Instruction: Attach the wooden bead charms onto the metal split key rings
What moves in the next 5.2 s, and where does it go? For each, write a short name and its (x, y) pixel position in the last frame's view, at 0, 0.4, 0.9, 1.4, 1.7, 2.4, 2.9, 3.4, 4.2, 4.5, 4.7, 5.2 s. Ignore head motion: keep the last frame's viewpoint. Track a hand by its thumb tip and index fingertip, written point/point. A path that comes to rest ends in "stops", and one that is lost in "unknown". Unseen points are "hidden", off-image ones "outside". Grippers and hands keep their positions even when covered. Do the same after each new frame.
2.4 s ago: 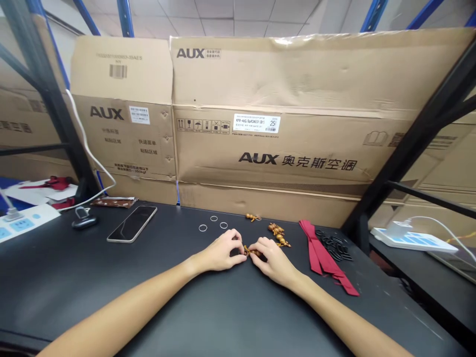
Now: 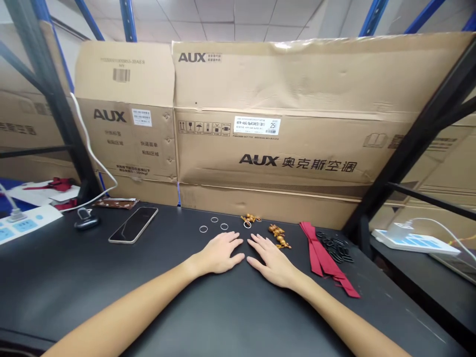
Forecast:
metal split key ring: (224, 226) (224, 226) (224, 226) (224, 225) (234, 232) (242, 250) (239, 250) (239, 249) (240, 250) (241, 250) (244, 253) (247, 253)
wooden bead charm: (283, 242) (283, 242) (283, 242) (283, 242) (281, 239) (255, 246) (253, 247) (255, 251) (251, 255) (251, 258) (251, 253) hidden
left hand: (243, 256)/(244, 241) (243, 256)/(244, 242) (244, 256)/(244, 241) (242, 252)/(236, 235) (243, 253)/(241, 238) (242, 252)/(243, 255) (242, 252)/(240, 256) (241, 247)/(239, 253) (240, 247)/(240, 252) (241, 247)/(239, 252) (243, 247)/(240, 254) (247, 249)/(244, 257)

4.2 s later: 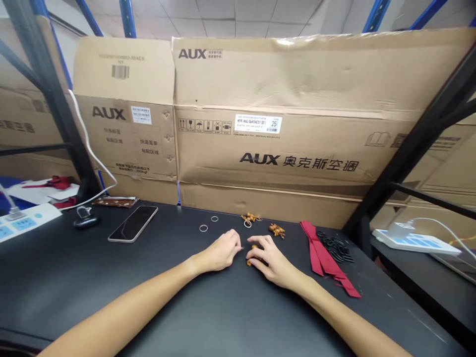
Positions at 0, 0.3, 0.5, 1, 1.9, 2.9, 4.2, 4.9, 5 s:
metal split key ring: (240, 249) (241, 249) (244, 253) stops
left hand: (240, 246)/(240, 251) (242, 246)/(239, 252) (244, 246)/(241, 253) (248, 248)/(245, 257) (249, 250)/(245, 258) (250, 261)/(246, 260) (248, 257)/(250, 261) (249, 259)/(248, 260) (250, 261)/(247, 260)

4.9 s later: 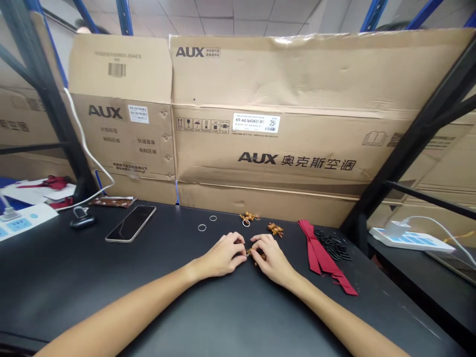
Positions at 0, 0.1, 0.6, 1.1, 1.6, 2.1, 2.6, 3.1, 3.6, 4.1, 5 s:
metal split key ring: (245, 253) (245, 254) (246, 254) (246, 254) (245, 253) (241, 250) (230, 214) stops
wooden bead charm: (254, 256) (254, 257) (254, 258) (254, 258) (253, 258) (249, 253) (238, 215) stops
metal split key ring: (202, 227) (202, 227) (202, 227) (202, 227) (202, 227) (202, 227) (202, 227) (202, 227) (202, 227) (202, 227) (223, 235)
wooden bead charm: (273, 228) (273, 228) (273, 228) (273, 228) (273, 228) (273, 228) (273, 228) (273, 228) (273, 228) (273, 228) (260, 232)
left hand: (247, 259)/(246, 259) (248, 260)/(245, 259) (248, 259)/(244, 259) (247, 258)/(245, 259) (247, 257)/(246, 259) (244, 254)/(240, 253) (239, 251)/(241, 239) (239, 250)/(240, 238) (239, 250)/(240, 238) (239, 250)/(240, 238) (240, 253)/(243, 241)
right hand: (253, 250)/(254, 255) (252, 251)/(253, 257) (252, 252)/(252, 257) (251, 253)/(251, 257) (251, 253)/(251, 258) (253, 248)/(258, 256) (249, 256)/(246, 241) (249, 256)/(246, 240) (248, 256)/(246, 240) (248, 256)/(246, 240) (256, 244)/(256, 231)

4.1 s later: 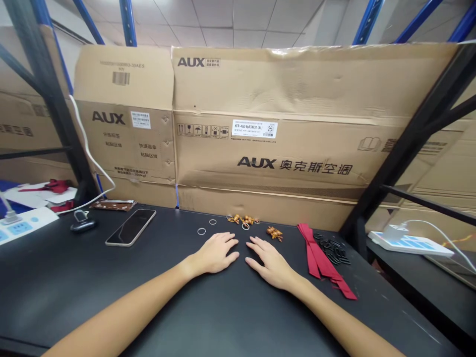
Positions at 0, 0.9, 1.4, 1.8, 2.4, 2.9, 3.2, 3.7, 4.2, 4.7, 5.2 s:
metal split key ring: (202, 231) (223, 239) (237, 244) (238, 247) (239, 250) (242, 256) stops
wooden bead charm: (273, 232) (259, 236) (249, 248) (250, 256) (252, 257) (253, 259) (252, 259) (251, 258) (250, 256) (252, 255) (255, 257)
left hand: (239, 254)/(240, 242) (240, 257)/(242, 245) (236, 252)/(241, 241) (237, 252)/(239, 249) (239, 255)/(242, 253) (242, 259)/(239, 259) (242, 262)/(237, 261) (243, 261)/(238, 262) (243, 254)/(241, 258) (244, 254)/(242, 260) (245, 254)/(244, 261)
right hand: (247, 260)/(246, 244) (256, 248)/(255, 235) (253, 255)/(247, 245) (259, 258)/(251, 258) (255, 257)/(251, 259) stops

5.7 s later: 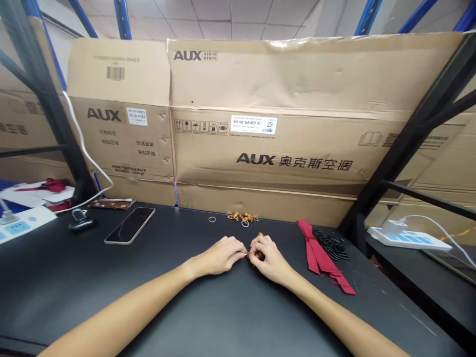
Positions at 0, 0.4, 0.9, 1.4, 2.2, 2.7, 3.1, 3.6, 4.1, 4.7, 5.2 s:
metal split key ring: (245, 254) (243, 255) (244, 255) (244, 253) (244, 253) (245, 254) (239, 237) (232, 220) stops
wooden bead charm: (256, 255) (252, 255) (251, 255) (250, 255) (248, 254) (249, 252) (251, 251) (241, 224) stops
left hand: (244, 253)/(247, 259) (246, 263)/(241, 261) (245, 260)/(244, 259) (244, 257)/(243, 258) (244, 258)/(243, 259) (245, 259)/(244, 261) (246, 262)/(239, 264) (243, 259)/(244, 245) (242, 258)/(240, 240) (241, 258)/(242, 239) (240, 254)/(240, 238)
right hand: (252, 254)/(253, 258) (251, 254)/(251, 258) (251, 253)/(251, 257) (249, 254)/(250, 258) (250, 252)/(251, 256) (253, 249)/(253, 253) (251, 253)/(257, 265) (250, 255)/(245, 248) (248, 259)/(244, 240) (247, 263)/(243, 240) (251, 256)/(247, 240)

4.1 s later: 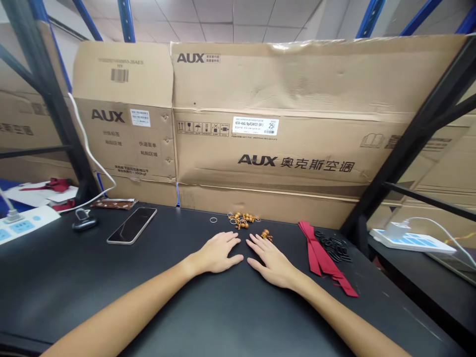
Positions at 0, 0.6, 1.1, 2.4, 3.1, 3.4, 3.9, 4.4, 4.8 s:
metal split key ring: (213, 220) (213, 220) (213, 220) (242, 248) (239, 249) (241, 250) (239, 248) (238, 247) (246, 256)
wooden bead charm: (266, 235) (266, 235) (266, 235) (252, 250) (253, 255) (254, 255) (254, 256) (251, 259) (257, 258)
left hand: (243, 258)/(242, 241) (243, 259)/(243, 240) (242, 255)/(241, 239) (238, 250)/(241, 251) (238, 251)/(238, 251) (238, 248)/(239, 252) (239, 249)/(237, 252) (238, 247)/(237, 252) (244, 254)/(244, 260)
right hand: (249, 260)/(245, 241) (248, 264)/(244, 241) (252, 257)/(248, 240) (257, 251)/(249, 247) (255, 252)/(253, 253) (254, 253)/(248, 252) (254, 254)/(253, 257) stops

